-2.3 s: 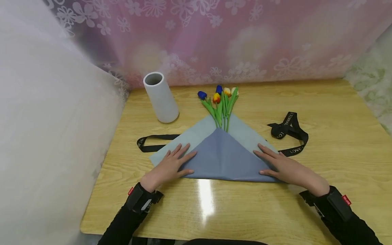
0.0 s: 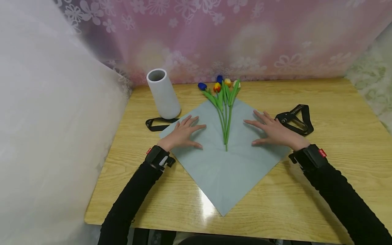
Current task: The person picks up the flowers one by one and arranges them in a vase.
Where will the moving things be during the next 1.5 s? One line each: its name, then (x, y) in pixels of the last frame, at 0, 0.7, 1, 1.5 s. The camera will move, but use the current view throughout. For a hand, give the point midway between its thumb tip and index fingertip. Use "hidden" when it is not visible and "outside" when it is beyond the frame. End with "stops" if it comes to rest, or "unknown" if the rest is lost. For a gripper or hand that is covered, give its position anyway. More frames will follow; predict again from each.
blue-grey wrapping paper: (227, 150) (235, 153) (231, 156) (231, 156)
black printed ribbon: (297, 120) (315, 126) stops
left hand: (205, 136) (210, 138) (182, 99) (159, 85)
right hand: (252, 134) (262, 135) (234, 99) (167, 88)

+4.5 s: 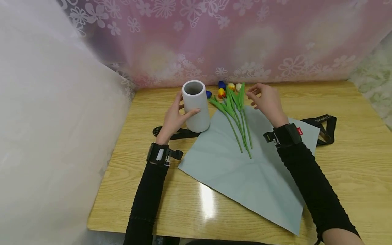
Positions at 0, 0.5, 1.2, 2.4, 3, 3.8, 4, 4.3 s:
white tulip: (243, 109) (243, 110) (247, 110) (245, 91) (235, 56) (206, 29) (204, 39) hidden
right hand: (248, 94) (245, 113) (248, 112) (245, 96) (235, 67) (205, 45) (204, 58) unknown

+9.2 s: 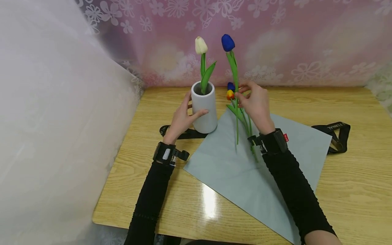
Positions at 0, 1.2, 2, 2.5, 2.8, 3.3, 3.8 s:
blue tulip: (236, 88) (243, 28) (239, 46) (225, 56) (214, 65) (211, 68) (211, 68)
right hand: (239, 90) (244, 27) (227, 59) (215, 74) (212, 82) (218, 77) (232, 78)

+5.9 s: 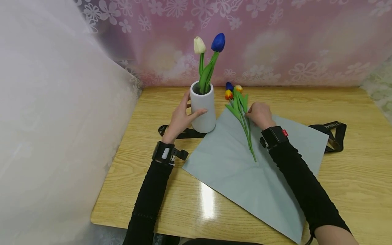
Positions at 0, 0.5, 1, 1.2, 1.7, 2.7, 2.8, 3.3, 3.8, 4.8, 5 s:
cream-yellow tulip: (246, 112) (247, 112) (249, 113) (250, 113) (251, 110) (258, 94) (259, 92) (258, 79) (262, 69) (264, 36) (263, 30)
right hand: (250, 118) (250, 117) (251, 119) (252, 118) (253, 111) (261, 95) (262, 94) (261, 85) (263, 75) (261, 43) (258, 36)

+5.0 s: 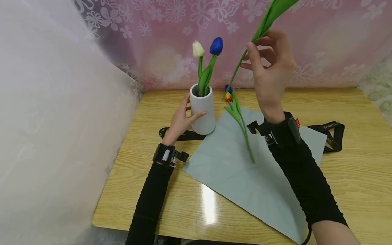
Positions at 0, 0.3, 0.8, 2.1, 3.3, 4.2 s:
cream-yellow tulip: (258, 34) (255, 27) (235, 41) (218, 70) stops
right hand: (253, 40) (247, 34) (226, 52) (210, 88) (244, 86) (242, 110)

